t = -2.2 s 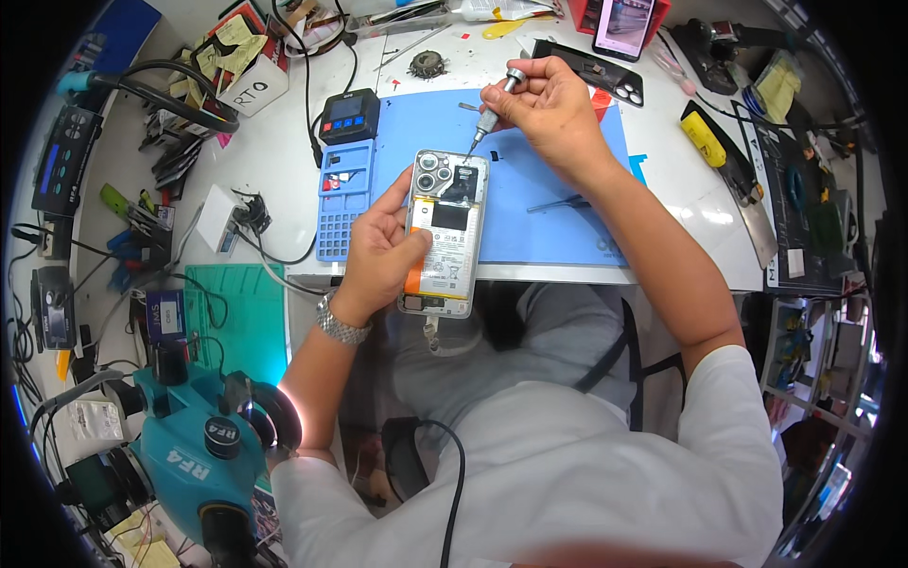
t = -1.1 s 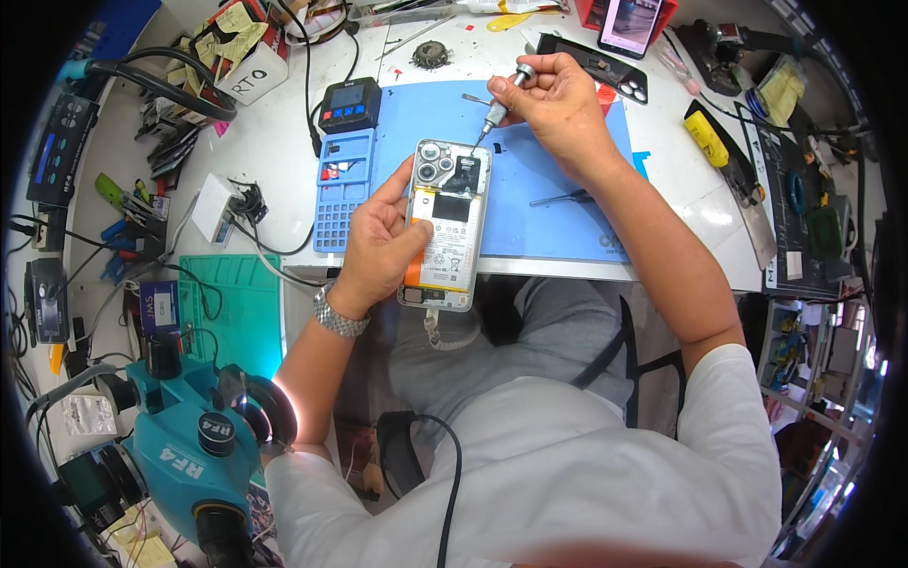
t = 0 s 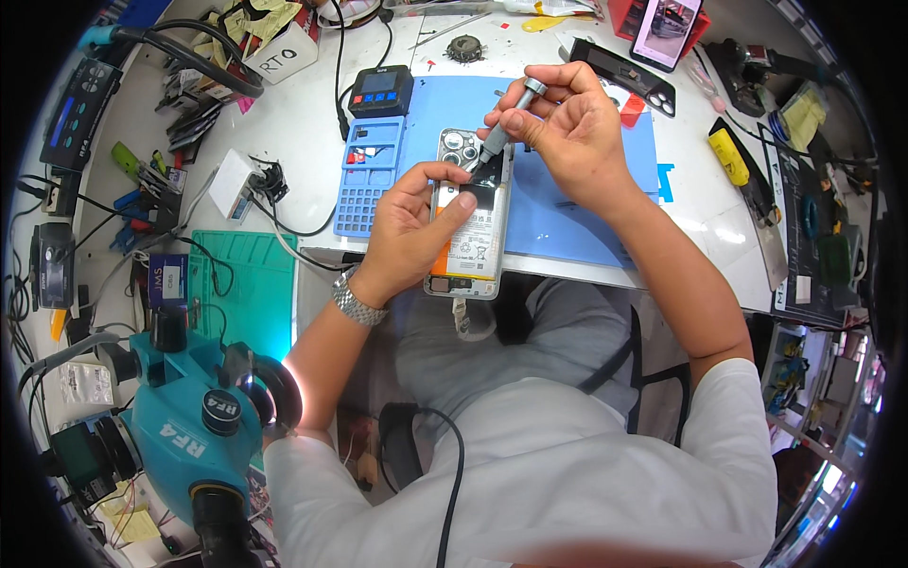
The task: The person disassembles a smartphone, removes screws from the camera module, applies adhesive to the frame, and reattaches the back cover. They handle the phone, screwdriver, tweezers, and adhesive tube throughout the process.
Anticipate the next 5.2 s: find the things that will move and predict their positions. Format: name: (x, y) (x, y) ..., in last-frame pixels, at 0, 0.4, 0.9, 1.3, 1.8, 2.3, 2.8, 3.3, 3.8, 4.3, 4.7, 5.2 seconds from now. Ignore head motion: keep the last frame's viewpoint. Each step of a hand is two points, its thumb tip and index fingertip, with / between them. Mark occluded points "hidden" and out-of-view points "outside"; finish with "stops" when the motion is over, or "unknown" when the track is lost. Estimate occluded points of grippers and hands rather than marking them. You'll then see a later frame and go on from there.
opened smartphone with exposed battery: (471, 216) (472, 215) (472, 214) (470, 214) (459, 209) (436, 207) (452, 214) (460, 216) (459, 214) (460, 214) (460, 214) (479, 229)
grey precision screwdriver: (504, 129) (502, 133) (500, 141) (531, 106) (494, 113) (482, 92) (506, 111) (507, 110) (519, 100) (613, 110) (602, 114) (522, 102)
left hand: (469, 200)/(467, 172) (472, 202)/(470, 188) (473, 201)/(468, 173) (479, 209)/(449, 136) (457, 210)/(421, 137) (448, 193)/(421, 138) (454, 213)/(428, 146) (467, 209)/(435, 144) (463, 210)/(432, 143) unknown
right hand: (506, 120)/(527, 76) (502, 128)/(525, 81) (504, 137)/(526, 91) (522, 110)/(551, 74) (512, 125)/(502, 99) (479, 124)/(486, 85) (490, 127)/(510, 91) (502, 117)/(512, 86) (515, 101)/(529, 71) (614, 99)/(607, 65) (594, 98)/(599, 68) (513, 94)/(551, 61)

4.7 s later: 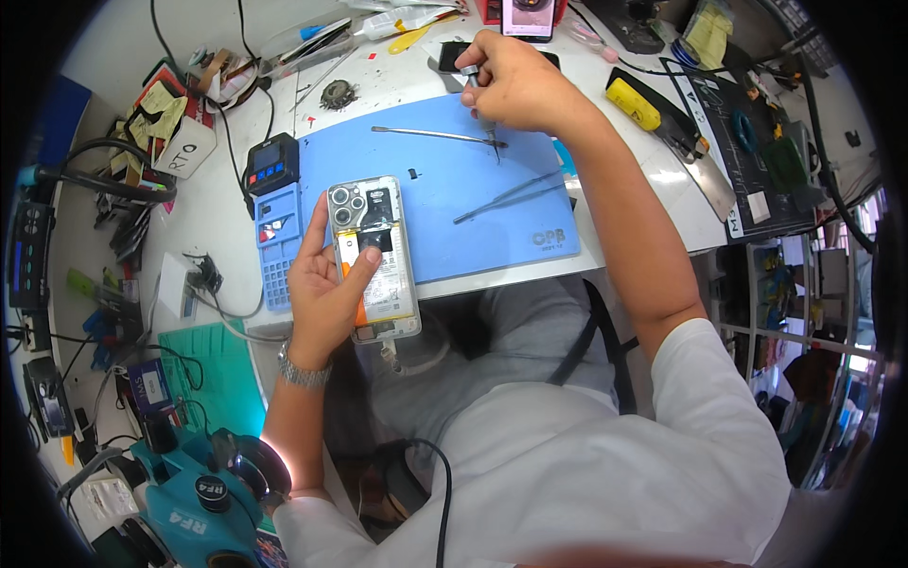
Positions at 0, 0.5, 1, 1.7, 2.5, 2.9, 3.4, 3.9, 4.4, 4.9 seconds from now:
opened smartphone with exposed battery: (373, 258) (392, 268) (392, 267) (392, 268) (384, 268) stops
grey precision screwdriver: (484, 111) (383, 137) (382, 139) (361, 175) (352, 173) (358, 182) (354, 167) (367, 157) (578, 15) (584, 16)
left hand: (376, 256)/(332, 198) (395, 266)/(359, 196) (397, 268)/(361, 196) (395, 263)/(358, 196) (386, 267)/(354, 202) stops
right hand: (469, 99)/(468, 66) (371, 134)/(400, 86) (367, 141)/(402, 90) (388, 169)/(361, 154) (351, 194)/(338, 154) (366, 190)/(347, 167) (358, 187)/(347, 151) (368, 160)/(361, 111) (557, 49)/(538, 22) (558, 45)/(541, 1)

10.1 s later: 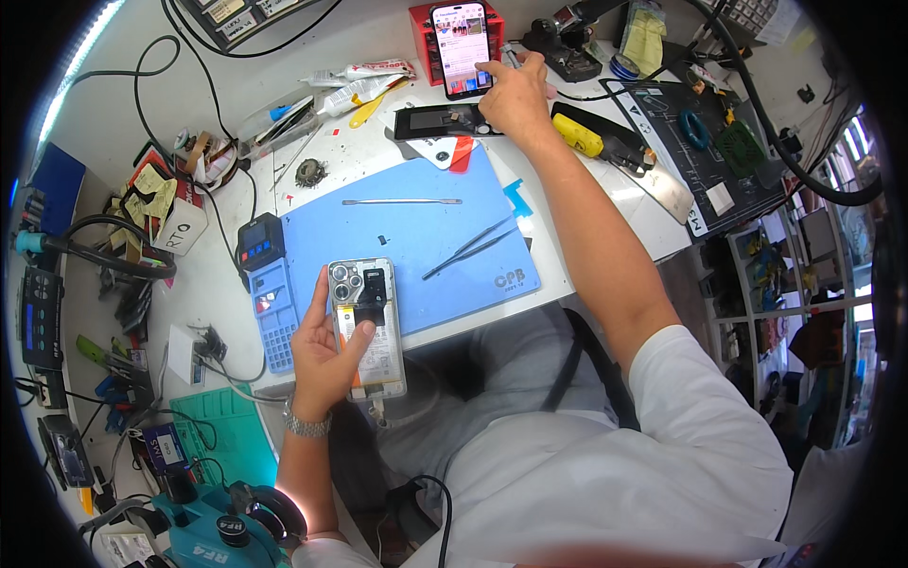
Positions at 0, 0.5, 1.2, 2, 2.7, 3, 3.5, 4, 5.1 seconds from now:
grey precision screwdriver: (514, 60) (515, 59) (515, 59) (515, 59) (515, 59) (514, 59) (512, 60) (512, 60) (390, 133)

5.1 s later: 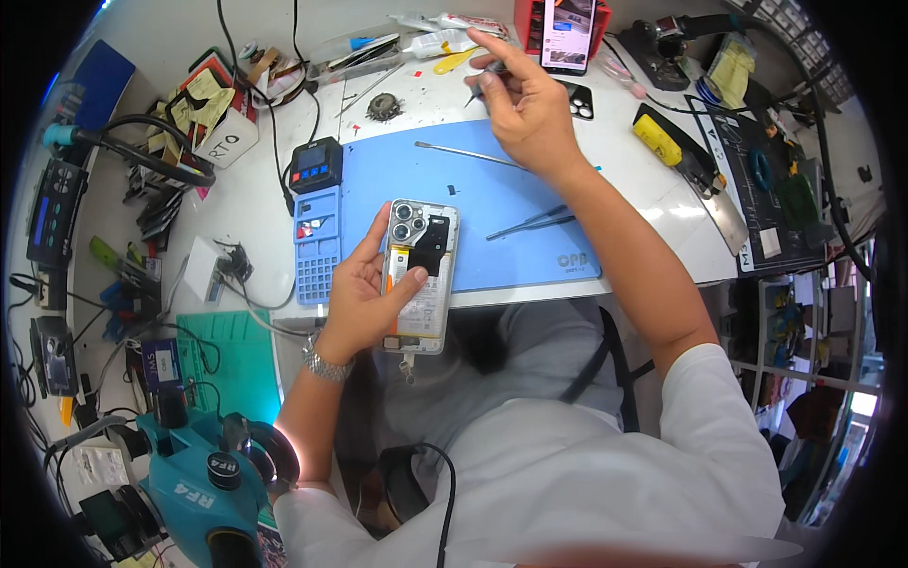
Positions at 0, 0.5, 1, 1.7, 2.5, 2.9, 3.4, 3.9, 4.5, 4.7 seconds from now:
grey precision screwdriver: (484, 82) (406, 146) (372, 157) (433, 164) (420, 181) (419, 190) (394, 208) (407, 222) (407, 218) (395, 214)
left hand: (422, 274)/(392, 206) (427, 267)/(400, 198) (429, 264)/(400, 196) (413, 248)/(396, 207) (408, 245)/(404, 235) (413, 251)/(390, 199) (411, 254)/(375, 196) (403, 256)/(371, 203) stops
right hand: (496, 76)/(489, 40) (404, 148)/(414, 127) (373, 159)/(380, 139) (428, 150)/(455, 107) (414, 182)/(441, 131) (415, 200)/(435, 149) (414, 219)/(396, 189) (406, 229)/(382, 198) (404, 226)/(383, 197) (405, 236)/(385, 201)

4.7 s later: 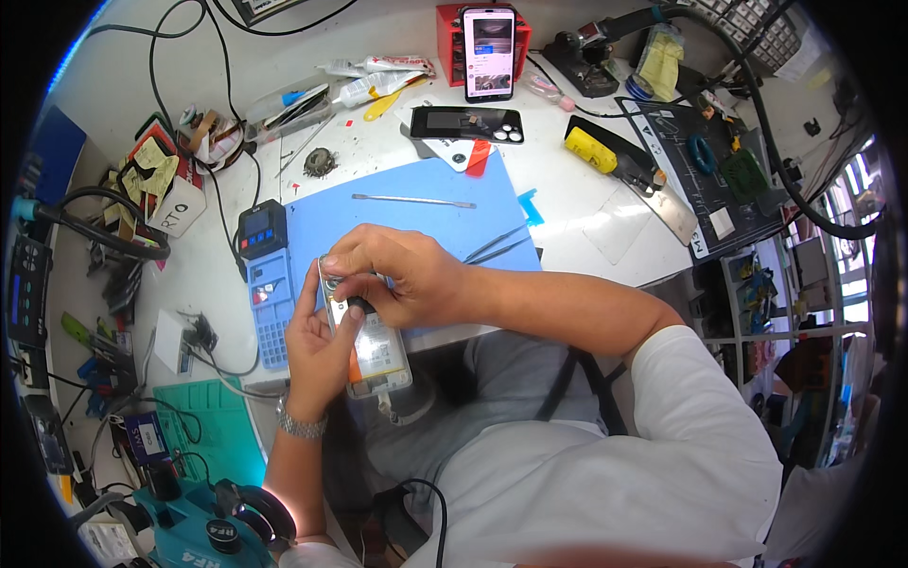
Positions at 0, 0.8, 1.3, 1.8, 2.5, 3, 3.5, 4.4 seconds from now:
opened smartphone with exposed battery: (365, 325) (358, 315) (321, 327) (333, 330) (390, 333) (384, 336) (384, 329) (362, 321)
grey precision screwdriver: (339, 278) (400, 177) (396, 162) (448, 119) (386, 174) (381, 176) (390, 130) hidden
left hand: (355, 314)/(319, 266) (347, 305)/(315, 263) (296, 318)/(295, 268) (318, 324)/(305, 267) (384, 344)/(356, 271) (379, 343)/(346, 272) (382, 332)/(350, 265) (360, 324)/(329, 265)
right hand: (353, 296)/(326, 269) (386, 172)/(397, 130) (383, 159)/(406, 118) (438, 104)/(453, 74) (383, 169)/(375, 132) (378, 184)/(371, 139) (374, 157)/(354, 145) (319, 165)/(318, 157)

